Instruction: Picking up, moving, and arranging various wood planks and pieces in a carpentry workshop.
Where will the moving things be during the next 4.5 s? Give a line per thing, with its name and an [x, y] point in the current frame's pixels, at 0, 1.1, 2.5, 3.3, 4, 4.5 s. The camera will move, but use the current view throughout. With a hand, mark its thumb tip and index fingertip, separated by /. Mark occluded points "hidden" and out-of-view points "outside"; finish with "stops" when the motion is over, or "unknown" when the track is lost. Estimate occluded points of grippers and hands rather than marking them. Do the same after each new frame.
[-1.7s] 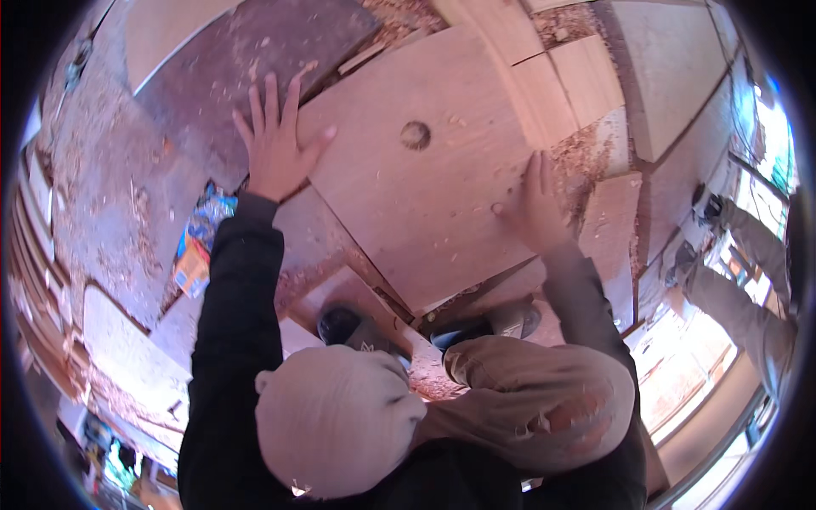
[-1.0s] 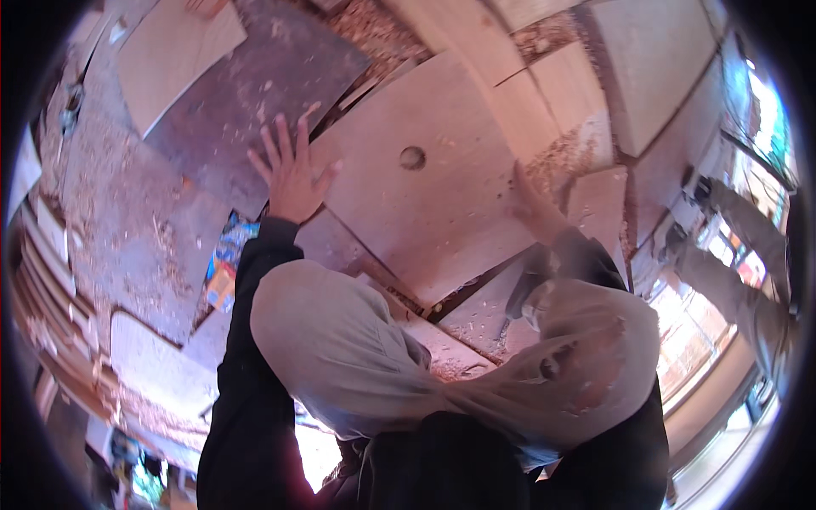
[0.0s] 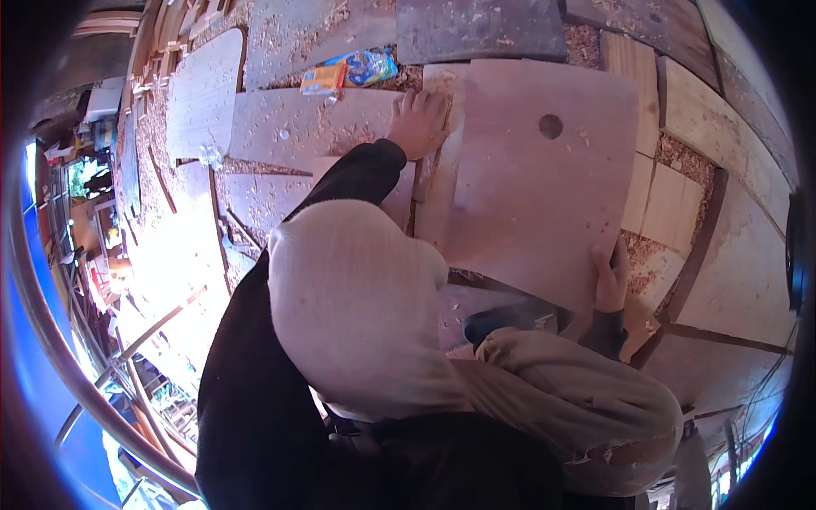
long tapered plywood plank: [325, 127] [325, 127] [323, 128] [291, 98] [324, 64] [321, 56]
left hand: [445, 133]/[441, 94] [321, 170]/[310, 156] [439, 178]/[428, 136] [300, 150]/[319, 107] [314, 122]/[338, 89] [316, 116]/[342, 82]
right hand: [599, 247]/[608, 225] [601, 243]/[613, 224] [605, 239]/[618, 227] [591, 234]/[597, 224] [553, 232]/[559, 218] [537, 244]/[563, 219]

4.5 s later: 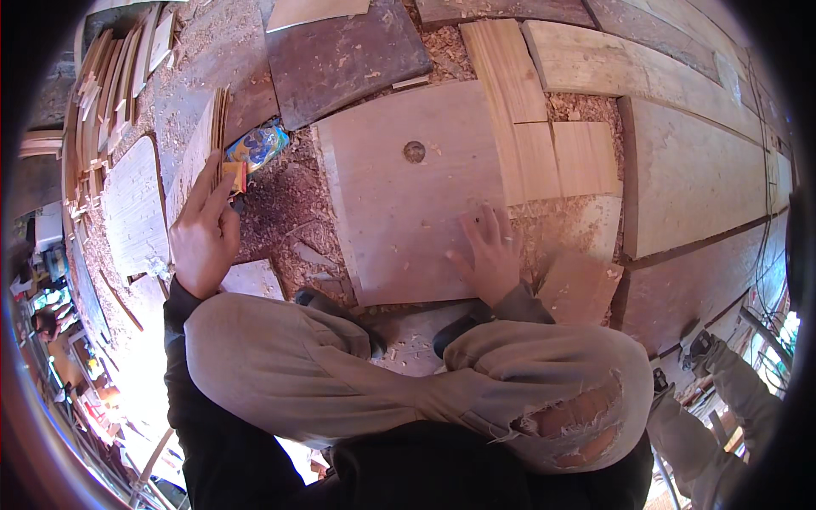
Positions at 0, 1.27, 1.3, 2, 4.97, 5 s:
long tapered plywood plank: [200, 159] [226, 178] [226, 177] [229, 188] [247, 190] [246, 189]
small wood stick: [411, 83] [408, 83] [410, 83] [439, 35] stops
left hand: [220, 209]/[230, 172] [281, 200]/[289, 175] [284, 200]/[292, 176] [299, 209]/[301, 183] [241, 231]/[255, 221] [242, 231]/[256, 222]
right hand: [464, 248]/[479, 216] [417, 112]/[415, 107] [424, 95]/[422, 89] [438, 232]/[420, 213] [309, 178]/[319, 147] [306, 182]/[313, 150]

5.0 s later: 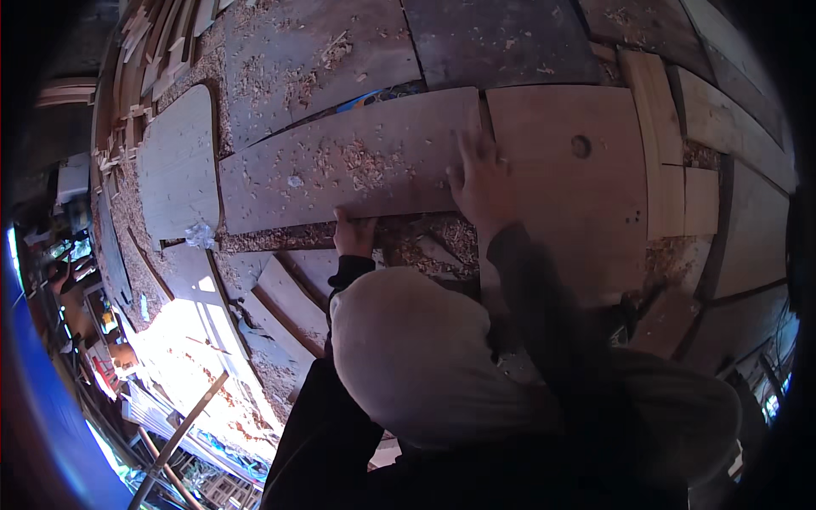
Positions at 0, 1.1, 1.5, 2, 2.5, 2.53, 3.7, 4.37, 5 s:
long tapered plywood plank: [354, 159] [353, 175] [370, 175] [304, 206] stops
curved wood strip: [293, 296] [293, 296] [293, 296] [325, 349] [315, 322] [314, 323] hidden hidden hidden
left hand: [333, 207]/[349, 198] [363, 209]/[355, 221] [361, 213]/[348, 219] [411, 359]/[391, 354] [382, 353]/[356, 350] [386, 356]/[361, 352] [723, 46]/[721, 34] [734, 227]/[748, 227] [732, 212]/[746, 213]
right hand: [455, 168]/[472, 133] [458, 172]/[461, 144] [524, 139]/[515, 127] [630, 229]/[600, 192] [625, 226]/[613, 194] [627, 224]/[616, 193] [704, 308]/[719, 312] [706, 308]/[717, 313] [717, 319]/[721, 335]

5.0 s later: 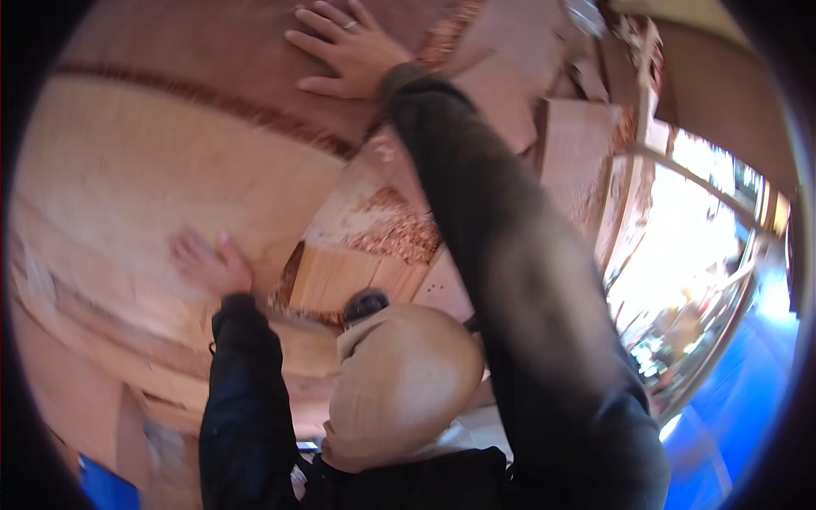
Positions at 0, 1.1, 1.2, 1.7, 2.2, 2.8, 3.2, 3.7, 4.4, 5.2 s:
rough reddish rectangular board: [495, 102] [485, 131] [495, 99] stops
small notched wood piece: hidden [640, 101] [640, 101] [627, 95] [614, 90] [407, 242] [396, 245] stops
small rectangular wood piece: hidden [599, 84] [599, 84] [599, 84] [599, 84] [599, 84] [599, 84] [581, 96] [401, 190] [410, 172]
left hand: [223, 233]/[182, 228] [424, 88]/[413, 47] [442, 38]/outside [387, 34]/[363, 2] [403, 28]/[372, 1] [377, 24]/outside [379, 31]/[350, 1] [393, 31]/[365, 0] [301, 160]/[318, 107] [406, 199]/[415, 163]
right hand: [306, 84]/[291, 33] [575, 144]/[579, 134] [576, 124]/[584, 114] [600, 90]/[609, 84] [637, 131]/[649, 117] [434, 223]/[438, 194] [534, 125]/[542, 106] [575, 107]/[592, 86] [405, 217]/[427, 164] [446, 207]/[456, 188]

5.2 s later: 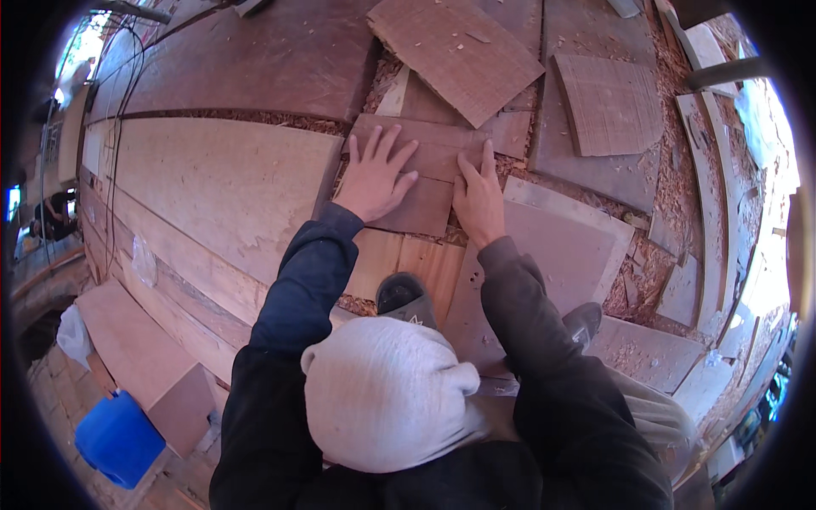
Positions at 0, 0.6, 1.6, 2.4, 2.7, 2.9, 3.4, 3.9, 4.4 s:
rough reddish rectangular board: [455, 54] [456, 44] [643, 93] stops
long reddish plywood board: [513, 25] [513, 25] [480, 36] [468, 40] [466, 50] [470, 47] [468, 46] [476, 48] [515, 7]
left hand: [417, 169]/[415, 133] [433, 149]/[425, 115] [474, 155]/[453, 130] [468, 162]/[455, 125] unknown
right hand: [463, 171]/[471, 152] [491, 82]/[484, 87] [499, 165]/[501, 135] [502, 141]/[493, 121] [520, 130]/[515, 114] [521, 116]/[523, 106] [505, 125]/[509, 102] [549, 111]/[551, 101] [641, 154]/[661, 145]

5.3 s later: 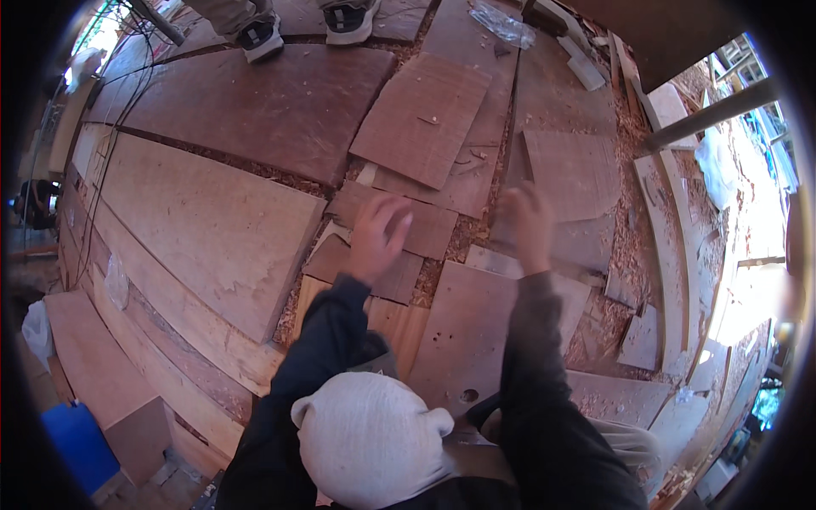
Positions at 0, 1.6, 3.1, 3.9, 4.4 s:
rough reddish rectangular board: [421, 120] [508, 187] [407, 117] stops
squarish brown board: [574, 175] hidden [562, 163] [562, 133] [675, 290]
left hand: [410, 220]/[407, 202] [437, 149]/[420, 110] [328, 147]/[317, 127] unknown
right hand: [517, 192]/[517, 187] [580, 149]/[563, 121] [567, 183]/[586, 202] [595, 153]/[600, 150] [714, 277]/[715, 270]

